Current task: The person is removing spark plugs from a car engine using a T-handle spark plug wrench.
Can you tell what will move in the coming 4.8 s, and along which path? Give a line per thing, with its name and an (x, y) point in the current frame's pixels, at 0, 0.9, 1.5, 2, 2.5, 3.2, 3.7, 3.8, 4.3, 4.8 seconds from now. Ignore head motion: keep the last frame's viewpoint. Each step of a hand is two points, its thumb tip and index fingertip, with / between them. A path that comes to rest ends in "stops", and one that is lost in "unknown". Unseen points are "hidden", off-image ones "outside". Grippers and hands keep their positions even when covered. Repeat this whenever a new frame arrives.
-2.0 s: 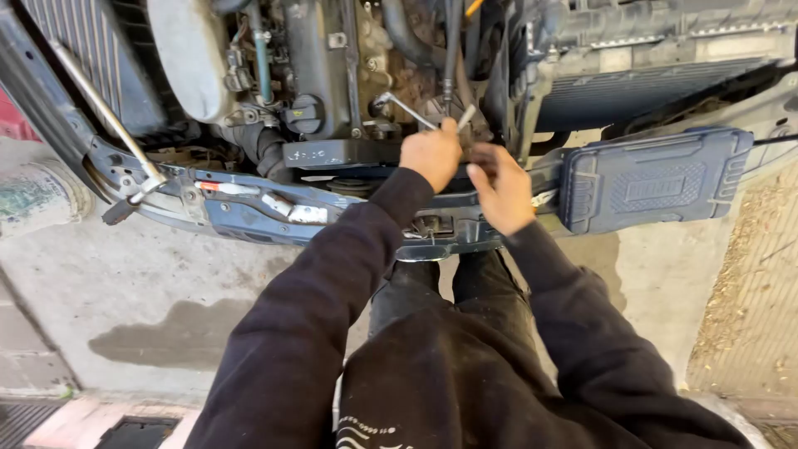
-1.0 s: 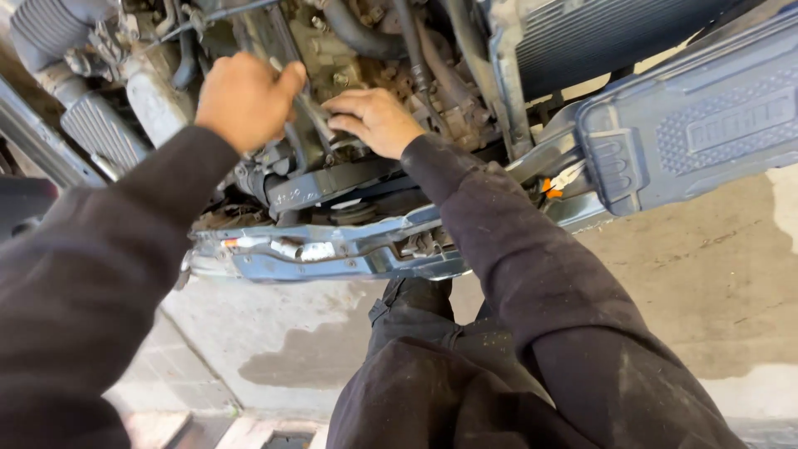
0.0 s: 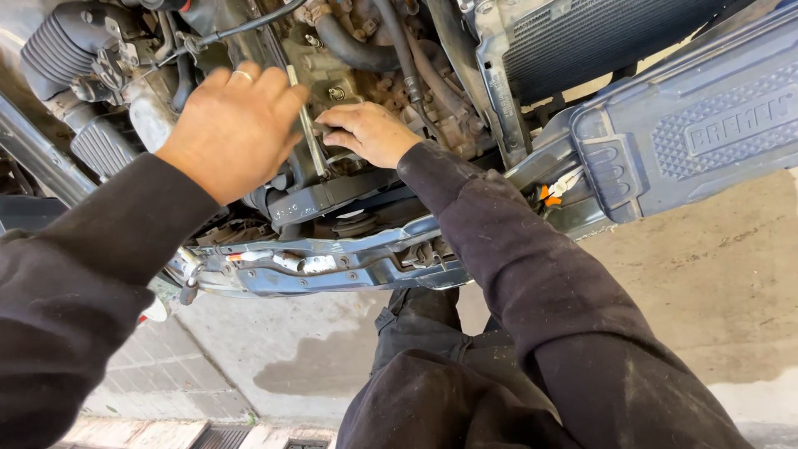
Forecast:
T-handle spark plug wrench: (307, 125) (314, 135) (305, 128) (314, 126) (324, 142) (317, 128) (331, 137) (333, 135) (339, 124) (313, 122)
left hand: (310, 118)/(283, 108) (324, 120)/(290, 123) (281, 107)/(260, 99) (277, 119)/(284, 92) (318, 130)/(268, 123) (283, 113)/(261, 104) (296, 136)/(290, 96) (327, 136)/(299, 114) (315, 109)/(276, 128) (287, 104)/(271, 98)
right hand: (323, 139)/(318, 123) (329, 143)/(327, 134) (328, 143)/(326, 121) (331, 144)/(328, 132) (333, 146)/(327, 134) (339, 140)/(326, 118) stops

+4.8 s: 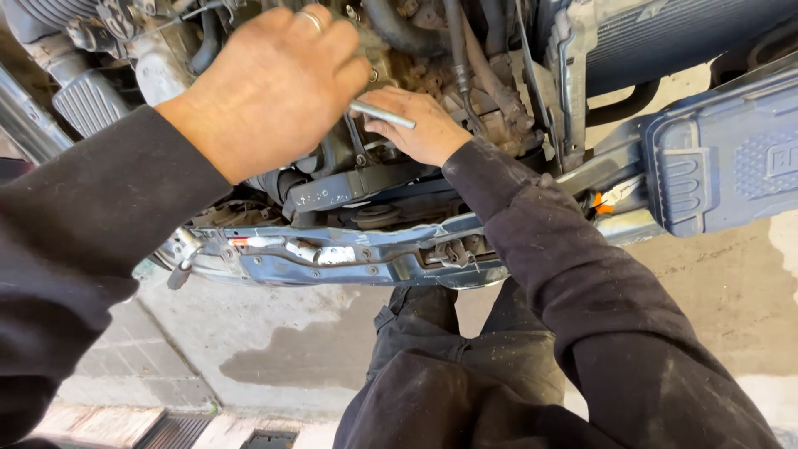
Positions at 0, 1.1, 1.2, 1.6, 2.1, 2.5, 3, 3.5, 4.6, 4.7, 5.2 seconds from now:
T-handle spark plug wrench: (357, 109) (334, 148) (338, 143) (378, 105) (374, 114) (352, 150) (366, 132) (360, 130) (359, 96) (356, 104) (188, 173)
left hand: (352, 87)/(328, 77) (344, 89)/(300, 86) (327, 90)/(325, 64) (359, 98)/(328, 95) (329, 113)/(345, 92) (356, 126)/(327, 96) (345, 114)/(315, 103) (335, 97)/(312, 94) (340, 109)/(318, 113) (329, 114)/(305, 118) (170, 203)/(156, 201)
right hand: (367, 127)/(360, 105) (371, 137)/(364, 122) (371, 139)/(365, 127) (368, 130)/(360, 112) (372, 128)/(361, 114) (368, 131)/(361, 111) (369, 126)/(367, 114) (370, 123)/(374, 115) (392, 117)/(385, 93) (393, 114)/(390, 95) (382, 137)/(382, 112)

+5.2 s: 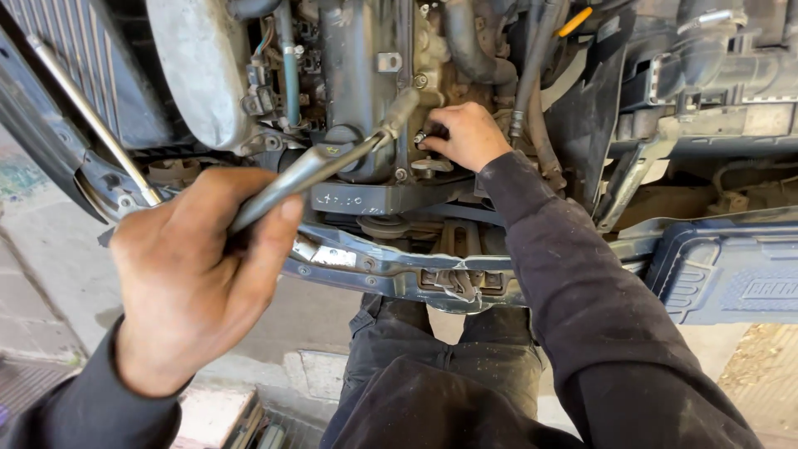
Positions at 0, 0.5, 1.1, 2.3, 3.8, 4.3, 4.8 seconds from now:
T-handle spark plug wrench: (327, 168) (236, 254) (228, 280) (180, 364) (174, 359) (273, 247) (478, 27)
white ceramic spark plug: (423, 135) hidden hidden (471, 191) (388, 244) (363, 230) (363, 230)
left hand: (298, 199)/(276, 191) (212, 273)/(190, 267) (204, 300)/(184, 291) (152, 391)/(143, 374) (153, 382)/(140, 373) (252, 261)/(236, 241) unknown
right hand: (425, 145)/(432, 120) (425, 144)/(425, 133) (429, 142)/(427, 130) (529, 172)/(518, 161) (408, 241)/(407, 241) (410, 208)/(422, 180) (447, 51)/(454, 23)

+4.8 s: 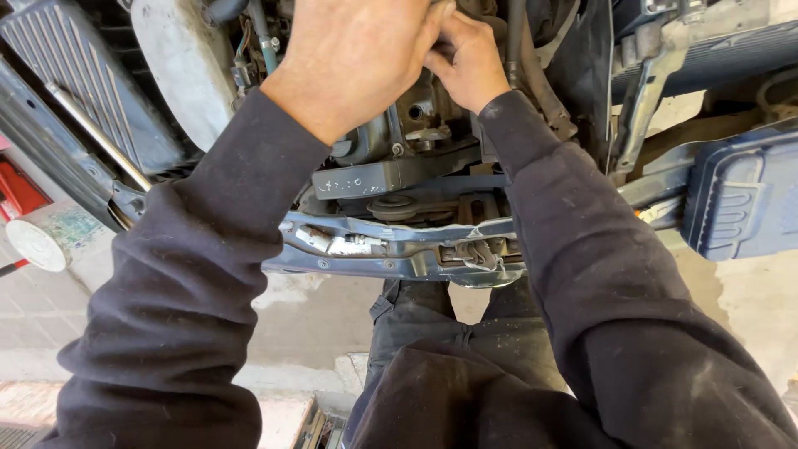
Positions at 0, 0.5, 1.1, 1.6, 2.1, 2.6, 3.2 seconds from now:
T-handle spark plug wrench: (443, 25) (458, 6) (451, 1) (437, 5) outside outside outside
right hand: (417, 54)/(418, 26) (419, 52)/(418, 25) (428, 55)/(426, 41) (410, 35)/(414, 15) (405, 29)/(411, 16) (406, 32)/(413, 12) (411, 28)/(414, 17)

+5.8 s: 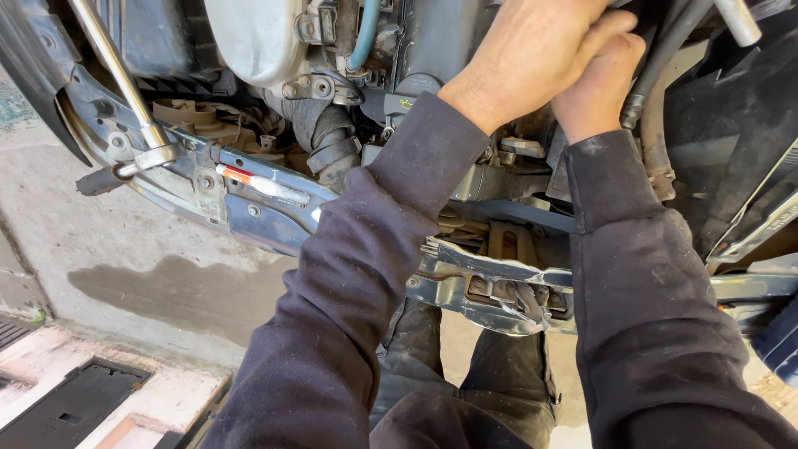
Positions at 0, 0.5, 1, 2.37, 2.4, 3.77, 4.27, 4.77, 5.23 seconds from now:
T-handle spark plug wrench: (648, 5) outside outside (647, 11) (655, 2) hidden hidden hidden outside
right hand: (557, 33)/(568, 45) (554, 40)/(564, 42) (548, 36)/(563, 49) (546, 31)/(570, 20) (548, 32)/(565, 26) (563, 27)/(571, 31) (550, 31)/(555, 14) (543, 17)/outside (536, 36)/outside

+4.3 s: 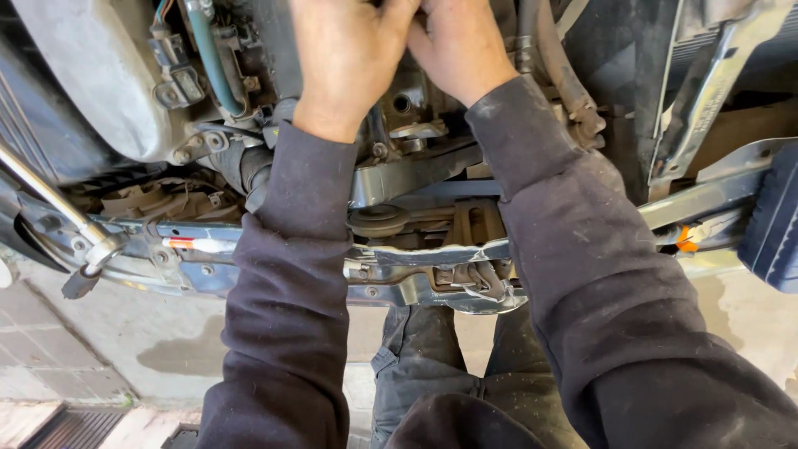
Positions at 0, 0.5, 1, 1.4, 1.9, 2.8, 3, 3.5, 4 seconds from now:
T-handle spark plug wrench: hidden hidden outside outside outside outside outside outside (139, 446)
white ceramic spark plug: hidden hidden hidden hidden hidden (376, 343) (344, 362) (347, 302) (299, 283)
right hand: (412, 17)/(408, 1) (392, 9)/outside (391, 29)/outside (408, 36)/outside (403, 14)/outside (376, 382)/(391, 316) (336, 396)/(369, 367) (343, 305)/(348, 306) (303, 290)/(293, 277)

